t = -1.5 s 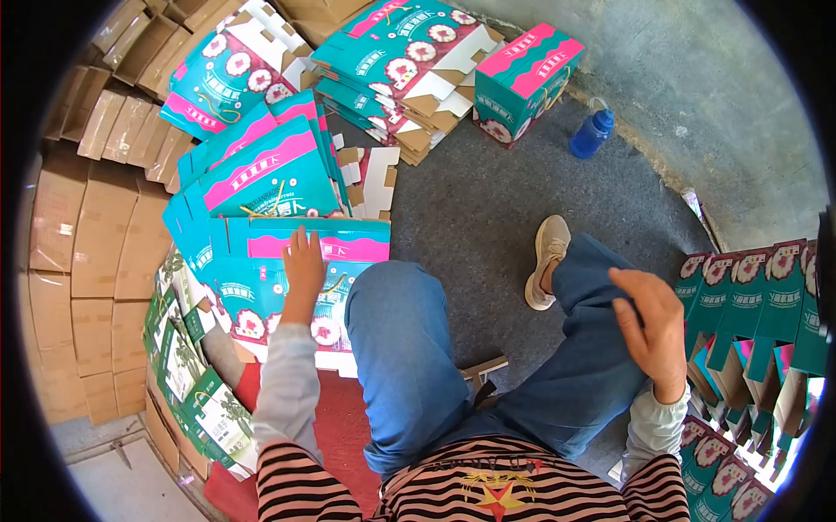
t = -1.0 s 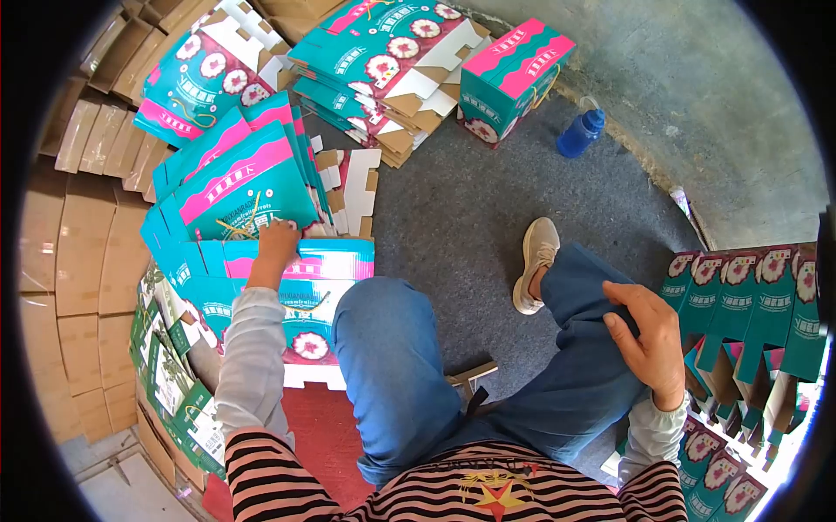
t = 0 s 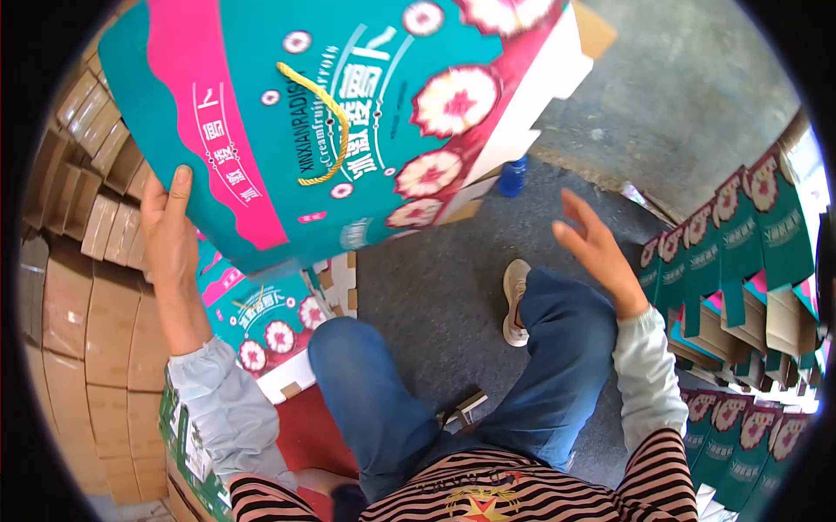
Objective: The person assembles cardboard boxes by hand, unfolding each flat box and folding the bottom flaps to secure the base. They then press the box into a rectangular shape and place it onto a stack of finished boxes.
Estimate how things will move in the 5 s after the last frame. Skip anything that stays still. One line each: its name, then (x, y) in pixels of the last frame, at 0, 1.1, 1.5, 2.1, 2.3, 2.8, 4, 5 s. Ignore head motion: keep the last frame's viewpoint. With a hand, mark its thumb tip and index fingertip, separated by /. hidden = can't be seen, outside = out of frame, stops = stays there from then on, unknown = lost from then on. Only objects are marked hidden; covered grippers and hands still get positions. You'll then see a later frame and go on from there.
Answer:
teal and pink cardboard box: (346, 124) (466, 207) (480, 246) (450, 289) (447, 293) (461, 266) (479, 258) (473, 258)
left hand: (180, 167)/(184, 145) (378, 314)/(377, 310) (351, 284)/(353, 260) (399, 318)/(396, 293) (403, 321)/(396, 291) (409, 346)/(415, 316) (433, 321)/(445, 302) (474, 325)/(471, 301)
right hand: (558, 230)/(565, 195) (585, 156)/(578, 159) (516, 235)/(520, 217) (495, 226)/(496, 259) (488, 228)/(493, 256) (505, 188)/(501, 182) (524, 168)/(523, 180) (524, 176)/(522, 202)

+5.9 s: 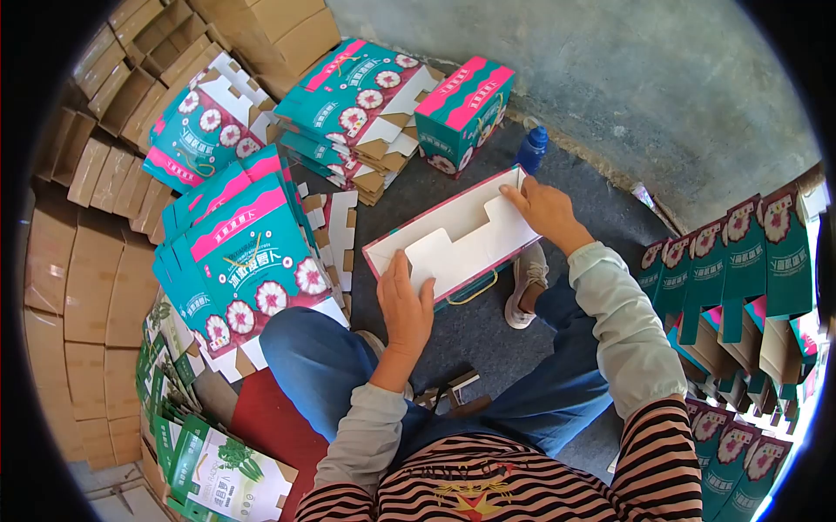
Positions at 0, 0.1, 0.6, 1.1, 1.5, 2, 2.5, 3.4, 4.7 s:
teal and pink cardboard box: (455, 239) (450, 239) (456, 233) (455, 244) (457, 245) (469, 285) (426, 219) (435, 285) (439, 285)
left hand: (430, 283)/(405, 252) (433, 279)/(409, 249) (449, 295)/(435, 263) (396, 284)/(366, 262) (336, 251)/(376, 273) (385, 289)/(399, 299) (312, 279)/(336, 268) (355, 277)/(345, 287) (400, 312)/(379, 298)
right hand: (506, 193)/(526, 195) (502, 209)/(513, 184) (500, 265)/(487, 230) (542, 188)/(550, 182) (546, 167)/(535, 184) (525, 196)/(518, 210) (535, 196)/(522, 202) (489, 264)/(498, 243) (499, 218)/(508, 227)

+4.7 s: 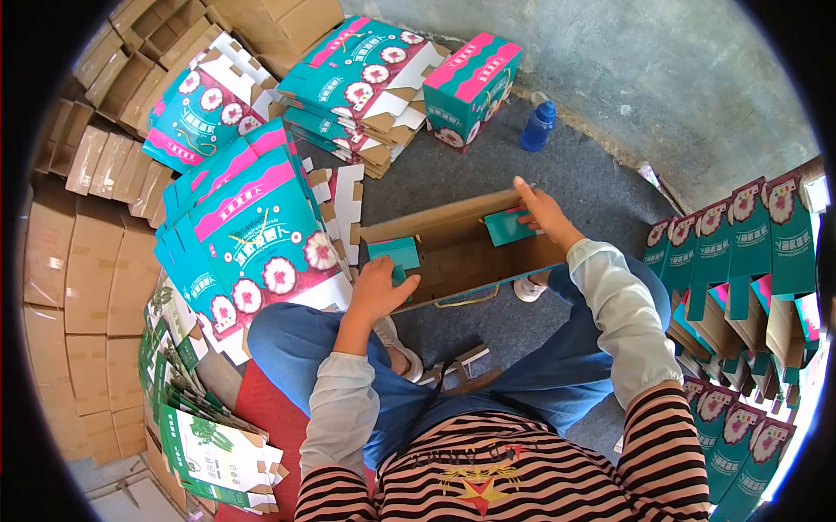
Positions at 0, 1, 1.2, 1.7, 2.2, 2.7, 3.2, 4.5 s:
teal and pink cardboard box: (455, 252) (452, 258) (455, 256) (458, 256) (457, 255) (456, 255) (522, 196) (615, 231)
left hand: (415, 280)/(392, 267) (401, 285)/(389, 282) (402, 293)/(387, 279) (402, 295)/(386, 278) (379, 258)/(375, 269) (398, 282)/(386, 284) (454, 237)/(446, 243) (542, 239)/(546, 250)
right hand: (515, 185)/(522, 196) (512, 245)/(499, 205) (512, 243)/(501, 205) (507, 249)/(516, 251) (514, 248)/(528, 229) (506, 237)/(528, 226) (576, 177)/(601, 159) (631, 276)/(613, 281)

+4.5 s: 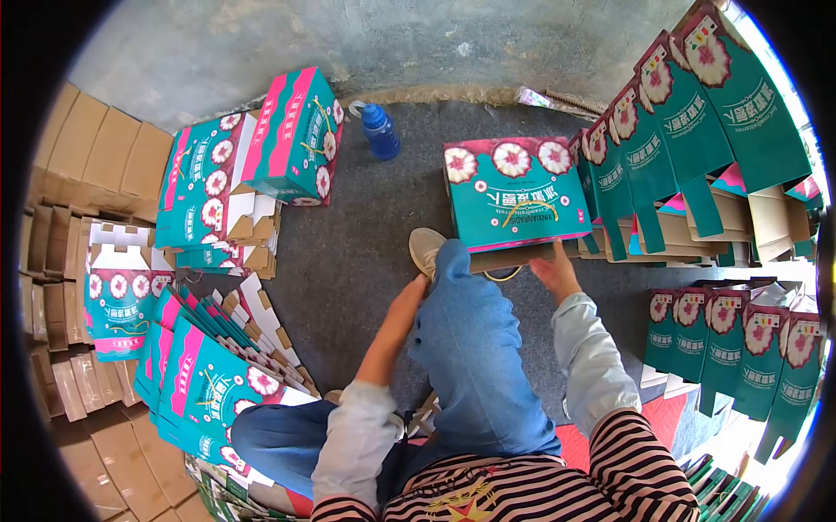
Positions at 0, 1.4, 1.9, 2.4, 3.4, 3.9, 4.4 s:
teal and pink cardboard box: (513, 198) (512, 174) stops
teal and pink cardboard box: (222, 398) (222, 398) (236, 398) (231, 402) (185, 361) (246, 310) (275, 382)
left hand: (419, 277)/(436, 278) (292, 440)/(295, 435) (288, 449)/(290, 443) (267, 450)/(274, 443) (130, 402)/(137, 385) (184, 376)/(194, 344) (275, 454)/(213, 451)
right hand: (557, 236)/(543, 246) (495, 260)/(493, 255) (367, 303)/(368, 278) (359, 308)/(356, 291) (203, 418)/(205, 379) (259, 388)/(247, 351) (268, 362)/(268, 356)

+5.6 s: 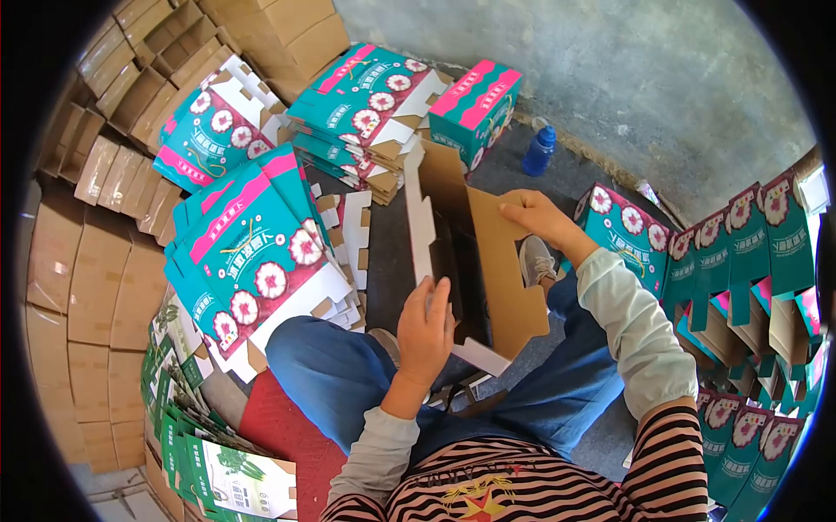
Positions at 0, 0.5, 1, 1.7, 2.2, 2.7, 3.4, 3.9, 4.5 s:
teal and pink cardboard box: (470, 261) (490, 237) (488, 244) (494, 239) (495, 236) (475, 243) (438, 232) (438, 234) (440, 246)
left hand: (443, 308)/(440, 281) (464, 346)/(467, 320) (493, 330)/(487, 293) (482, 365)/(472, 316) (521, 328)/(504, 296) (444, 335)/(455, 304) (432, 292)/(410, 260) (436, 295)/(416, 268) (322, 273)/(351, 280)
right hand: (500, 206)/(494, 209) (536, 159)/(530, 161) (529, 163)/(525, 164) (533, 164)/(529, 161) (539, 168)/(534, 165) (547, 157)/(548, 159) (495, 246)/(476, 202) (490, 253)/(476, 225) (516, 169)/(519, 179)

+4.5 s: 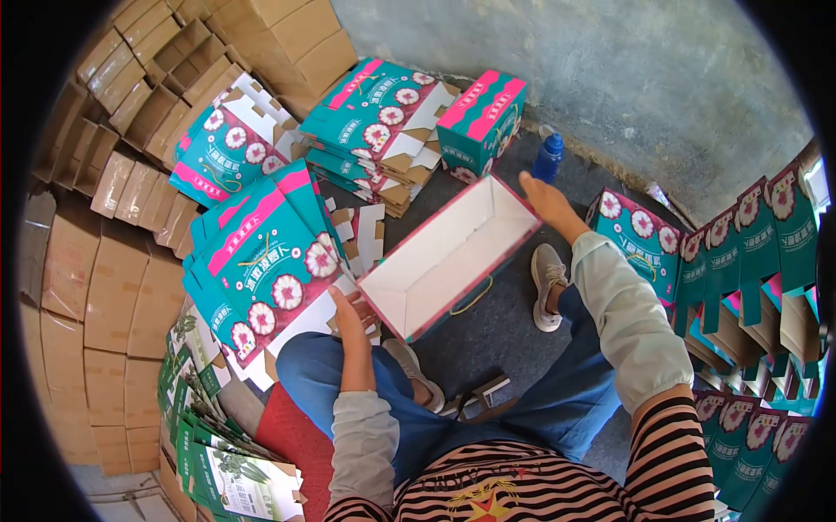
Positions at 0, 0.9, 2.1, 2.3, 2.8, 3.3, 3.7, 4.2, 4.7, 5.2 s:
teal and pink cardboard box: (449, 257) (460, 254) (465, 288) (467, 290) (457, 293) (467, 294) (468, 299) stops
left hand: (335, 285)/(364, 291) (340, 290)/(371, 286) (374, 289)/(377, 291) (377, 292)/(378, 290) (381, 299)/(372, 293) (429, 317)/(414, 308) (427, 318)/(407, 311) (399, 322)/(403, 321) (393, 318)/(395, 318) (421, 328)/(388, 302)
right hand: (521, 179)/(525, 188) (542, 185)/(537, 201) (520, 237)/(535, 227) (514, 227)/(538, 238) (499, 247)/(518, 241) (503, 250)/(516, 238) (534, 270)/(533, 263) (532, 238)/(537, 234) (526, 278)/(525, 243) (525, 281)/(520, 241)

